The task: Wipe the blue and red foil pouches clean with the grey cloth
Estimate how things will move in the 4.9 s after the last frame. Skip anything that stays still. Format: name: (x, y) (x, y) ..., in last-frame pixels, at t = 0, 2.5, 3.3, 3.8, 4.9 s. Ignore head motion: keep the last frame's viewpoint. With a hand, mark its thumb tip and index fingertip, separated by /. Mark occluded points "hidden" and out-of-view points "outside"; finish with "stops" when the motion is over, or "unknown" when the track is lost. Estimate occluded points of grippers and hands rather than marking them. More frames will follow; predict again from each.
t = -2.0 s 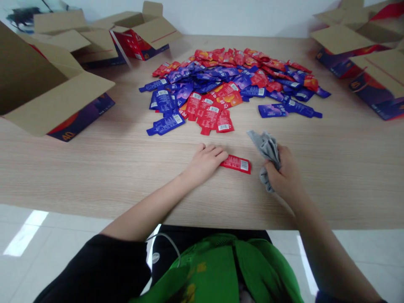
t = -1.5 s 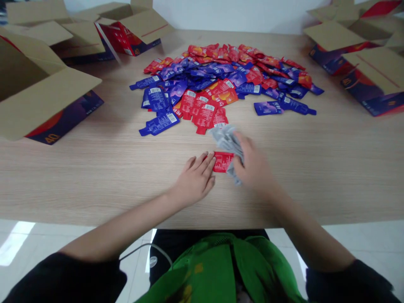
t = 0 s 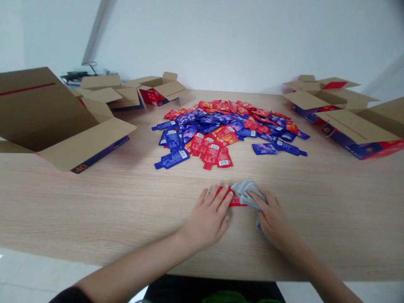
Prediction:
grey cloth: (249, 194) (236, 139) (258, 170) (267, 177) (265, 195)
red foil pouch: (231, 198) (220, 100) hidden hidden hidden
red foil pouch: hidden hidden (202, 146) (252, 216) (248, 211)
left hand: (226, 215)/(229, 193) (221, 102)/(219, 106) (202, 146)/(208, 146) (235, 210)/(243, 205) (229, 232)/(229, 209)
right hand: (260, 206)/(247, 190) (245, 146)/(235, 139) (263, 174)/(252, 163) (271, 184)/(262, 171) (275, 216)/(268, 193)

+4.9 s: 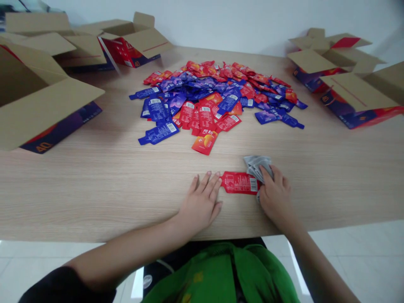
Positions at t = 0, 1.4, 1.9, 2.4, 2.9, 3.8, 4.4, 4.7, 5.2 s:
grey cloth: (258, 167) (254, 168) (211, 165) (256, 164) (245, 164) (257, 163) (235, 163) (258, 163) (242, 162)
red foil pouch: (240, 183) (239, 182) (248, 181) (240, 181) (237, 182) (240, 179) (234, 180) (241, 178) (238, 179)
right hand: (265, 185)/(260, 165) (262, 186)/(257, 170) (220, 180)/(213, 168) (265, 180)/(255, 164) (253, 183)/(247, 166) (265, 179)/(259, 164) (244, 180)/(238, 165) (267, 177)/(260, 164) (250, 177)/(244, 163)

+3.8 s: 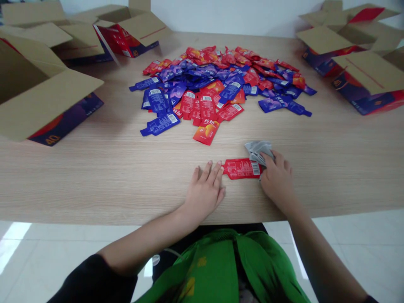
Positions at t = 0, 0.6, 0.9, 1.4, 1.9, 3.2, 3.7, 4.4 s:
grey cloth: (259, 152) (237, 152) (260, 152) (243, 151) (212, 154) (251, 140) (253, 150) (270, 147)
red foil pouch: (242, 168) (235, 169) (243, 167) (239, 168) (251, 163) (240, 166) (242, 166) (248, 159)
left hand: (223, 187)/(223, 169) (223, 186)/(223, 169) (223, 187)/(223, 169) (223, 186)/(223, 169) (222, 188)/(221, 171) (223, 188)/(224, 169) (223, 187)/(223, 169) (232, 163)/(226, 167)
right hand: (267, 168)/(261, 154) (245, 169)/(240, 154) (269, 166)/(262, 153) (252, 167)/(246, 153) (223, 166)/(216, 154) (257, 155)/(249, 141) (262, 163)/(254, 152) (276, 153)/(267, 143)

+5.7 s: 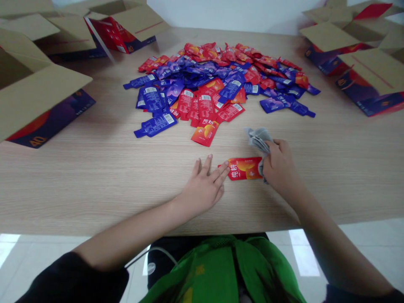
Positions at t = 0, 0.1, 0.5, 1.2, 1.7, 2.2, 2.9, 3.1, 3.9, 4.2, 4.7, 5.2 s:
grey cloth: (260, 144) (238, 143) (257, 153) (255, 152) (223, 155) (256, 149) (260, 149) (226, 154) (252, 155) (266, 153) (258, 163) (234, 158)
red foil pouch: (244, 168) (236, 169) (244, 169) (244, 169) (258, 165) (244, 168) (245, 167) (259, 163) (242, 169) (247, 168) (243, 171) (240, 174)
right hand: (266, 155)/(259, 142) (247, 160)/(239, 147) (265, 170)/(261, 156) (264, 170)/(258, 155) (234, 172)/(225, 158) (262, 167)/(254, 146) (265, 167)/(261, 146) (240, 169)/(232, 153) (259, 174)/(253, 157) (274, 167)/(268, 151) (269, 182)/(262, 166) (246, 175)/(234, 160)

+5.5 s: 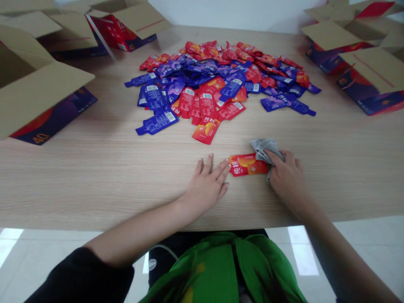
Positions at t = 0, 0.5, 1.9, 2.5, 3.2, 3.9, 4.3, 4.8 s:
grey cloth: (266, 151) (263, 156) (245, 107) (247, 114) (205, 146) (216, 135) (242, 141) (208, 145)
red foil pouch: (248, 165) (246, 165) hidden (241, 105) stops
red foil pouch: (206, 130) (206, 130) (206, 130) (219, 146) (238, 150) (217, 155) (227, 152) (237, 150)
left hand: (226, 184)/(229, 166) (225, 184)/(230, 166) (235, 122)/(244, 115) (220, 154)/(219, 148) (212, 174)/(210, 164) (215, 176)/(212, 158) (214, 175)/(214, 156) (215, 176)/(212, 160)
right hand: (274, 165)/(267, 151) (271, 172)/(262, 157) (250, 119)/(244, 109) (255, 126)/(245, 113) (215, 162)/(207, 148) (227, 152)/(216, 137) (249, 158)/(241, 143) (220, 158)/(209, 144)

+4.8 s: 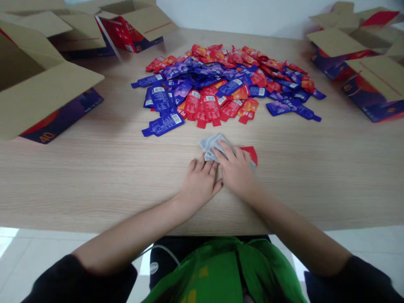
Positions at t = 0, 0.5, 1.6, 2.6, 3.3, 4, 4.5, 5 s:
grey cloth: (215, 147) (253, 146) (223, 143) (258, 145) (242, 151) (265, 144) (246, 150) (227, 138)
red foil pouch: (248, 155) (238, 158) (226, 161) (238, 157) (230, 157) (240, 153) (232, 155) (233, 162)
left hand: (221, 179)/(218, 163) (222, 178)/(220, 159) (221, 177)/(219, 159) (220, 177)/(220, 159) (221, 177)/(220, 160) (226, 161)/(220, 151) (220, 162)/(225, 155) (224, 174)/(226, 162)
right hand: (227, 161)/(216, 147) (260, 160)/(252, 145) (229, 161)/(224, 147) (261, 161)/(258, 146) (251, 168)/(241, 154) (270, 152)/(261, 136) (257, 165)/(245, 151) (241, 156)/(226, 141)

